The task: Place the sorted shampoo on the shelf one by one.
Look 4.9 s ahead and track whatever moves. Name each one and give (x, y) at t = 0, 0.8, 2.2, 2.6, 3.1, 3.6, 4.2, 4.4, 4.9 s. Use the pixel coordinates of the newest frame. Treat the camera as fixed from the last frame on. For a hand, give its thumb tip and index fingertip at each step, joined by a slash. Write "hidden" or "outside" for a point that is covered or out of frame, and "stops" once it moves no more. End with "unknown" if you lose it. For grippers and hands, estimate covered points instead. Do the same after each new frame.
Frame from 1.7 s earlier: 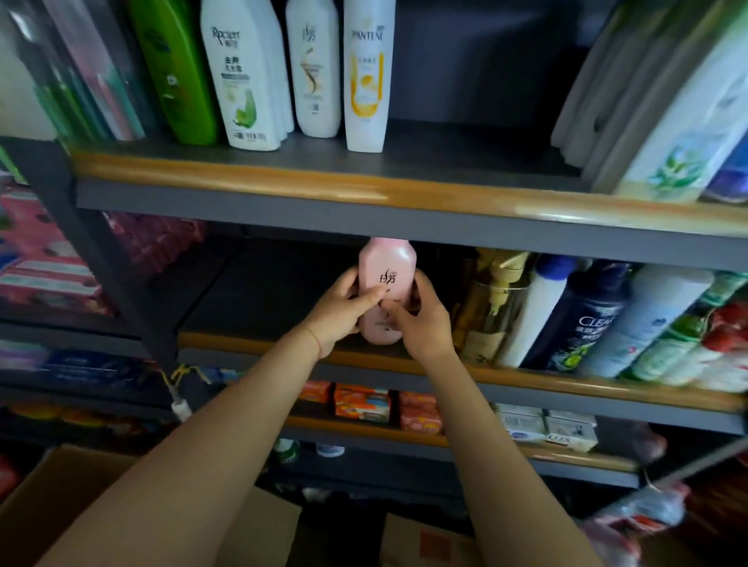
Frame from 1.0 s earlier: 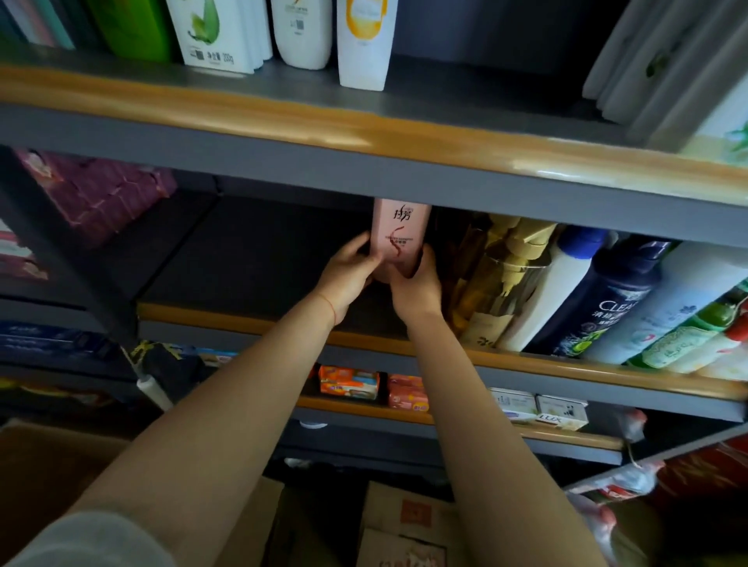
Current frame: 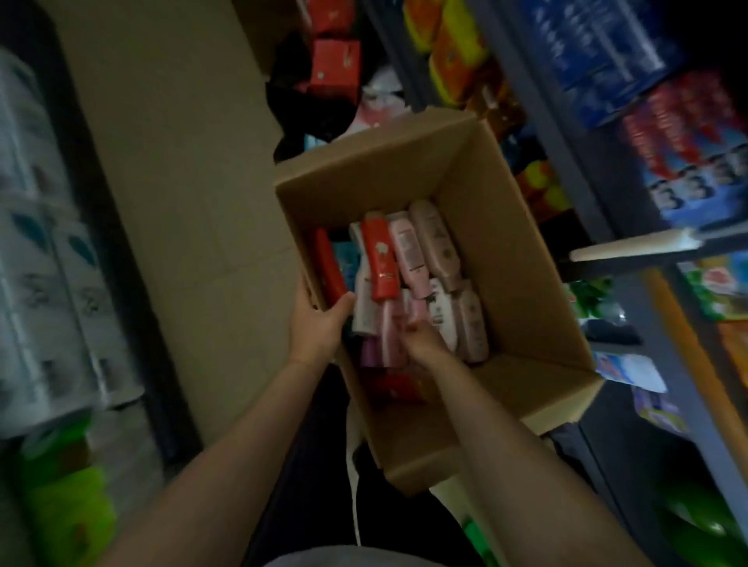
rose pink shampoo bottle: (393, 333) (382, 329) hidden outside outside outside stops
right hand: (397, 329)/(395, 336) (359, 343)/(363, 342) unknown

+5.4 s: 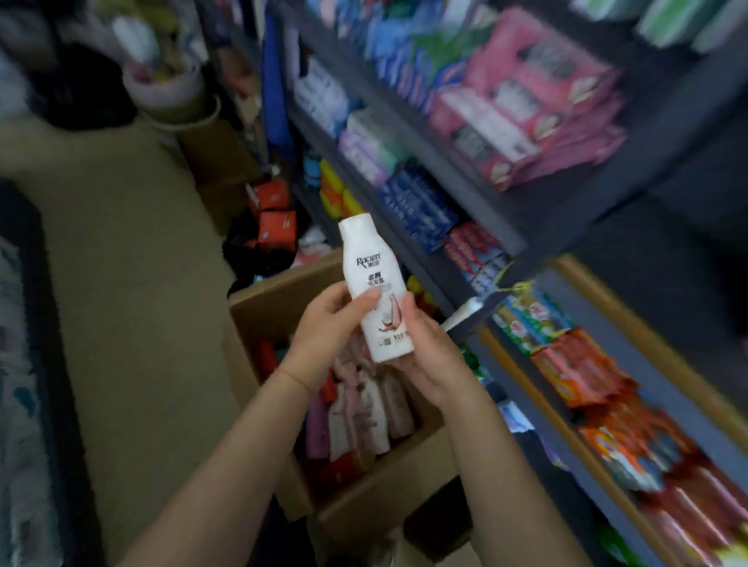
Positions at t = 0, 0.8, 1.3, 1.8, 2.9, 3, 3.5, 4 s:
white Raclen shampoo bottle: (376, 288) hidden outside outside outside stops
red shampoo bottle with gold cap: (339, 471) hidden hidden hidden hidden hidden (345, 467) (342, 403)
left hand: (372, 296)/(377, 293) outside outside outside (455, 295)/(449, 298) (370, 341)/(368, 340) (301, 394)/(303, 396) (326, 401)/(322, 382)

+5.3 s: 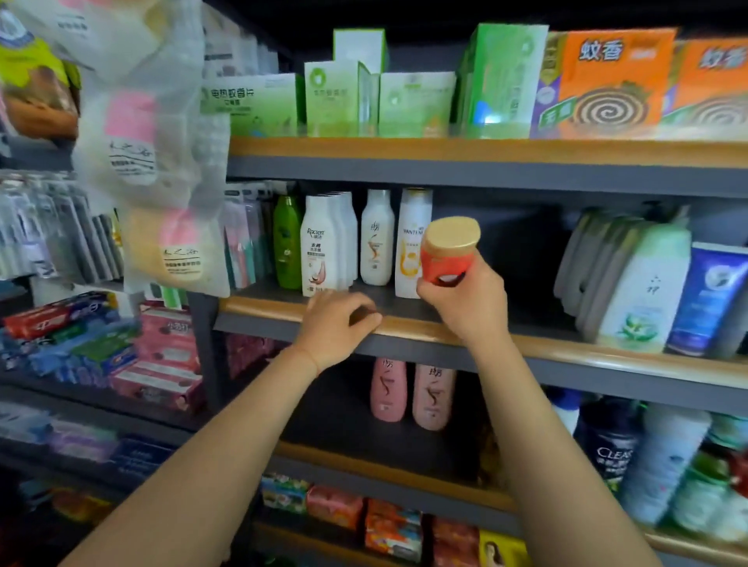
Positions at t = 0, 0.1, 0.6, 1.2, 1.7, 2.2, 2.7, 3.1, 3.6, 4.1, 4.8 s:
red shampoo bottle with gold cap: (449, 257) (454, 255) (449, 242) (445, 240) hidden hidden hidden hidden hidden (437, 240) (437, 240)
red shampoo bottle with gold cap: outside outside outside outside outside outside outside outside outside (315, 317) (459, 252)
left hand: (381, 309)/(378, 309) (380, 309)/(373, 315) (379, 306)/(368, 314) (380, 305)/(370, 314) (182, 518)/(188, 521) outside outside outside (62, 534)/(73, 538) (289, 264)/(321, 266) (384, 312)/(385, 313)
right hand: (419, 281)/(441, 268) (430, 279)/(452, 264) (433, 266)/(449, 261) (439, 247)/(468, 243) (233, 498)/(227, 518) outside outside outside outside (290, 348)/(323, 332) (439, 264)/(471, 256)

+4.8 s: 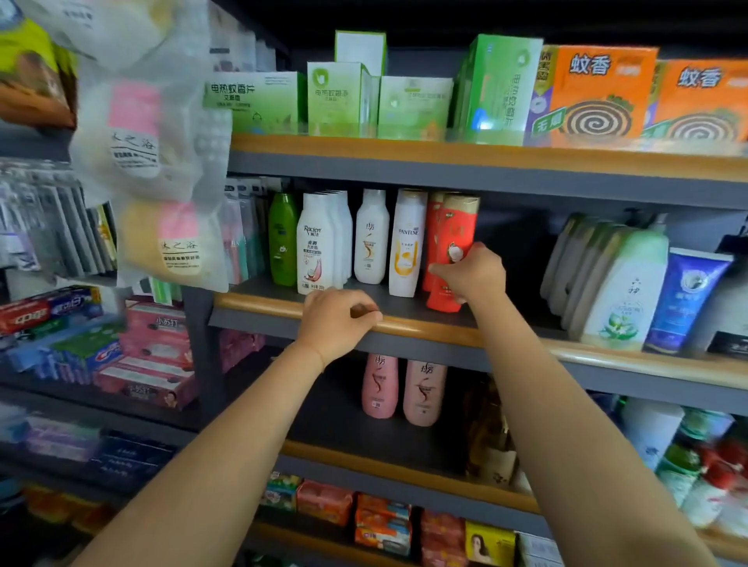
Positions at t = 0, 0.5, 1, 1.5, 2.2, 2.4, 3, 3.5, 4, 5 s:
red shampoo bottle with gold cap: (452, 253) (442, 248) (425, 250) (425, 250) (425, 250) (425, 250) (425, 250) hidden hidden hidden
red shampoo bottle with gold cap: outside outside outside outside outside outside (206, 449) (477, 246) (446, 255) (446, 251)
left hand: (380, 309)/(380, 311) (380, 306)/(380, 309) (232, 419)/(240, 412) outside outside outside (215, 464)/(211, 442) (433, 304)/(424, 280) (419, 320)/(424, 302) (247, 456)/(263, 453)
right hand: (432, 264)/(463, 257) (420, 260)/(461, 250) (263, 377)/(264, 391) outside outside outside (217, 471)/(217, 444) (469, 278)/(481, 253) (442, 276)/(452, 266) (305, 397)/(312, 410)

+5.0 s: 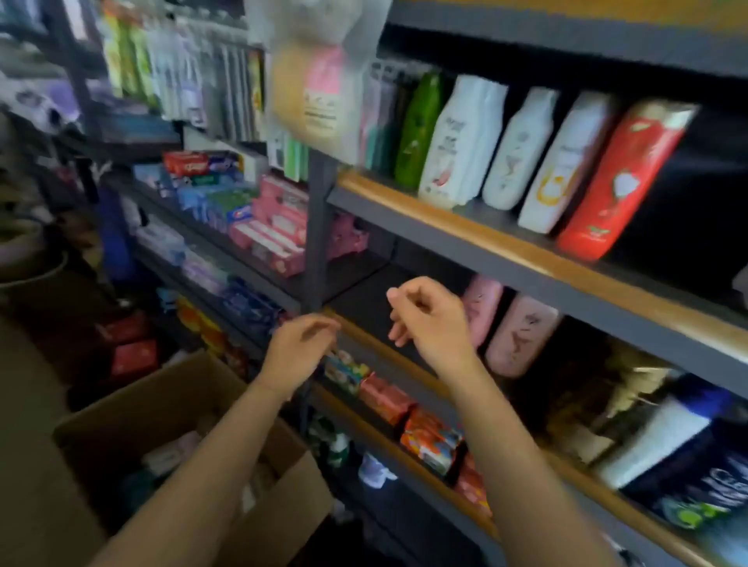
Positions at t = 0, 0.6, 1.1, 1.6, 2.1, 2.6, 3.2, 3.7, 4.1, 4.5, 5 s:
small light pink shampoo bottle: (236, 546) (236, 546) (224, 551) (203, 558) (173, 526) (206, 415) (429, 248) (516, 158) (503, 168) (502, 160) (507, 151)
left hand: (328, 331)/(342, 333) (102, 498)/(37, 489) (101, 502)/(69, 502) (101, 509)/(68, 504) (92, 510)/(55, 503) (206, 380)/(230, 383) (432, 209)/(443, 212) (403, 213)/(417, 187) stops
right hand: (395, 295)/(398, 309) (186, 505)/(188, 514) (188, 552)/(213, 537) (180, 549)/(198, 549) (149, 504)/(163, 507) (239, 374)/(215, 387) (417, 262)/(431, 239) (494, 176)/(517, 144) (492, 176)/(514, 173) (494, 168)/(518, 176) (470, 196)/(468, 199)

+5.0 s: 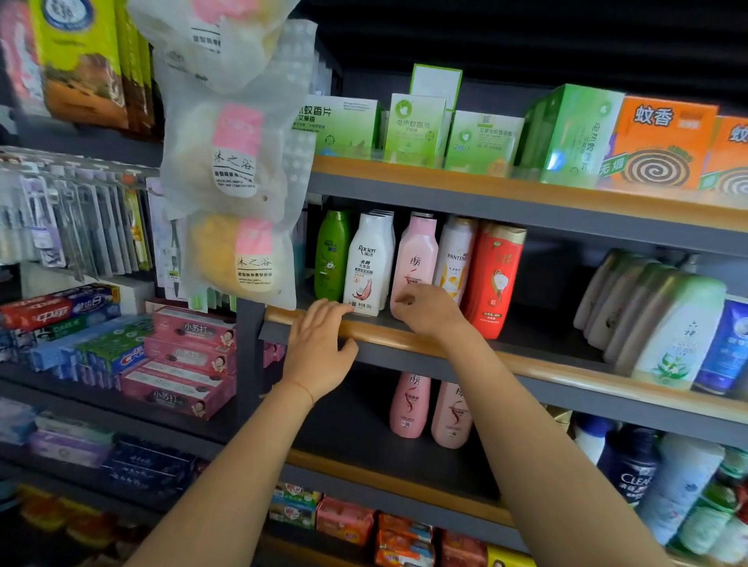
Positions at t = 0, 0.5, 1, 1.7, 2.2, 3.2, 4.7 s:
magenta shampoo bottle: outside outside outside outside outside outside (366, 400)
left hand: (350, 335)/(351, 302) (351, 335)/(352, 299) (341, 336)/(348, 304) outside outside outside (372, 406)/(360, 393)
right hand: (397, 304)/(394, 304) (398, 299)/(395, 299) (409, 285)/(398, 289) outside outside outside (364, 412)/(376, 396)

